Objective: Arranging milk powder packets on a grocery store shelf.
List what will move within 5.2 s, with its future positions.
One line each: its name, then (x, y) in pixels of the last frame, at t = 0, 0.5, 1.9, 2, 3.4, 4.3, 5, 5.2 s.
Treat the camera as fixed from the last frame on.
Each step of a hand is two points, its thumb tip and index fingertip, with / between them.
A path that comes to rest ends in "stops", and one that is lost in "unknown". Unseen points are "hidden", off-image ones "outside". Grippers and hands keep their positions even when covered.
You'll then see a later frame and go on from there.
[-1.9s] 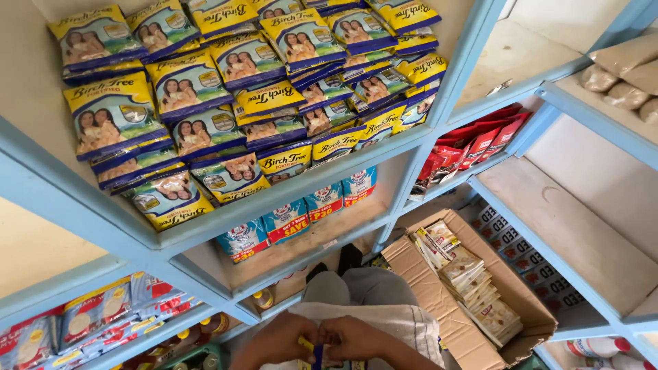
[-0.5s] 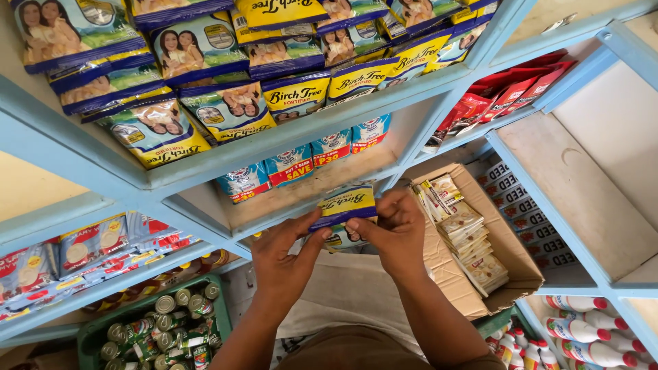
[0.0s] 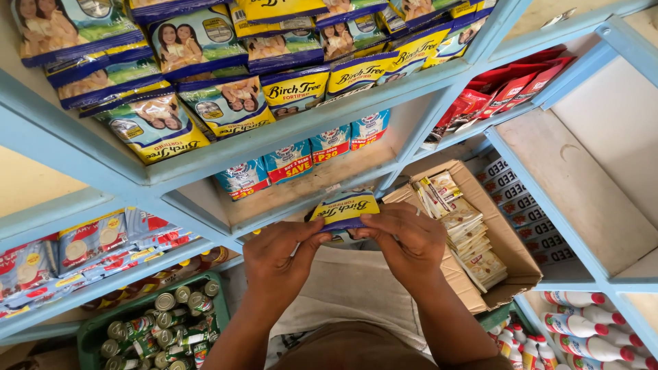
yellow Birch Tree milk powder packet: (344, 214) (349, 249) outside outside outside outside hidden hidden
left hand: (326, 235)/(318, 221) (329, 231)/(327, 227) outside outside outside (438, 93)/(484, 71) (408, 269)/(415, 264) (405, 265)/(412, 262)
right hand: (363, 226)/(366, 215) (359, 238)/(370, 223) outside outside outside outside (397, 279)/(395, 277) (379, 267)/(381, 262)

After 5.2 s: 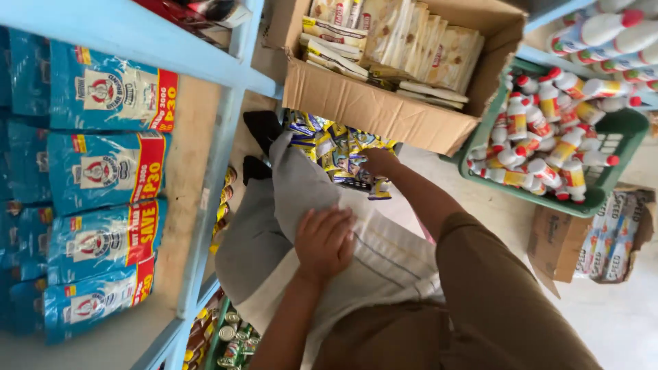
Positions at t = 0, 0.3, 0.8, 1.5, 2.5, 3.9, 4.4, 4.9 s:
yellow Birch Tree milk powder packet: hidden hidden hidden (301, 233) outside (354, 247) (315, 251) (254, 317)
yellow Birch Tree milk powder packet: hidden hidden hidden (190, 268) outside (283, 337) (305, 349) (305, 349)
left hand: (349, 226)/(352, 215) (348, 231)/(352, 224) (348, 219)/(353, 210) (249, 259)/(203, 246) outside (379, 321)/(337, 271) (320, 317)/(321, 313) outside
right hand: (360, 166)/(358, 155) (312, 129)/(318, 112) (328, 140)/(327, 137) (328, 258)/(306, 220) outside (338, 259)/(333, 250) (299, 254)/(282, 228) (278, 363)/(259, 361)

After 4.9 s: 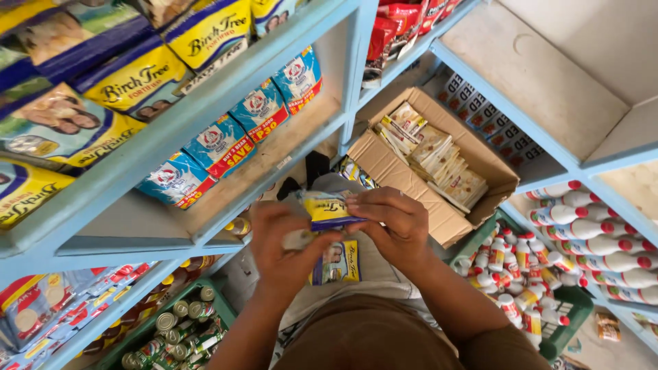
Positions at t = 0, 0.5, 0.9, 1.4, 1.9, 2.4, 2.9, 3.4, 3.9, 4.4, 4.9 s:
yellow Birch Tree milk powder packet: (331, 209) (319, 208) (254, 135) outside outside outside outside outside outside stops
yellow Birch Tree milk powder packet: (337, 263) (337, 263) (337, 263) hidden hidden hidden hidden hidden (332, 242) (329, 261) (337, 228)
left hand: (343, 244)/(314, 217) (344, 230)/(348, 212) (268, 166)/(245, 128) outside outside outside outside outside (312, 236)/(309, 221) (317, 281)/(317, 261) (314, 256)/(305, 253)
right hand: (348, 229)/(353, 209) (346, 180)/(341, 178) (300, 165)/(316, 117) outside outside outside outside outside (327, 234)/(323, 221) (338, 276)/(336, 263) (345, 189)/(344, 183)

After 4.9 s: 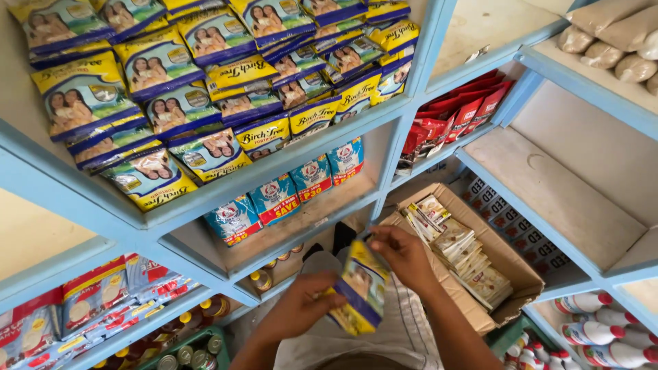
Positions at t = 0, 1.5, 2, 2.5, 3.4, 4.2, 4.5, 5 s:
yellow Birch Tree milk powder packet: (360, 288) (355, 260) (353, 282) (343, 276) (268, 103) outside outside hidden
left hand: (344, 303)/(335, 300) (338, 268)/(320, 267) (337, 280)/(337, 257) (329, 258)/(326, 259) (259, 154)/(260, 111) outside outside outside
right hand: (376, 248)/(375, 243) (370, 264)/(383, 257) (365, 275)/(370, 255) (351, 280)/(356, 256) (309, 140)/(315, 98) outside (250, 30)/(236, 15) (366, 165)/(360, 155)

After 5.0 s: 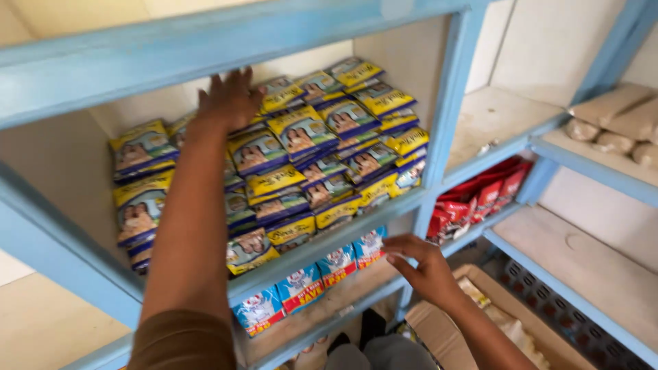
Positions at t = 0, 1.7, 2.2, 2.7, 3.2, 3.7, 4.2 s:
left hand: (266, 90)/(249, 69) outside outside outside outside outside outside/(442, 364)
right hand: (391, 259)/(385, 249) outside outside outside (390, 327)/(389, 315) (424, 341)/(424, 330) (494, 303)/(492, 295)

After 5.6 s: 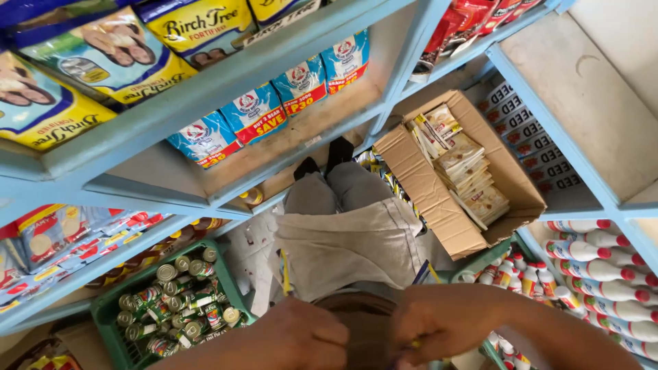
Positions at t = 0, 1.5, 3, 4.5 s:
yellow Birch Tree milk powder packet: (424, 283) (400, 207) (320, 202) (283, 195)
yellow Birch Tree milk powder packet: (285, 275) (337, 277) (337, 277) hidden
left hand: outside/(308, 355) (370, 265)/(368, 239) (317, 237)/(312, 217) (248, 169)/(240, 167)
right hand: outside/(409, 367) (446, 167)/(419, 181) (353, 232)/(348, 221) (317, 213)/(327, 184)

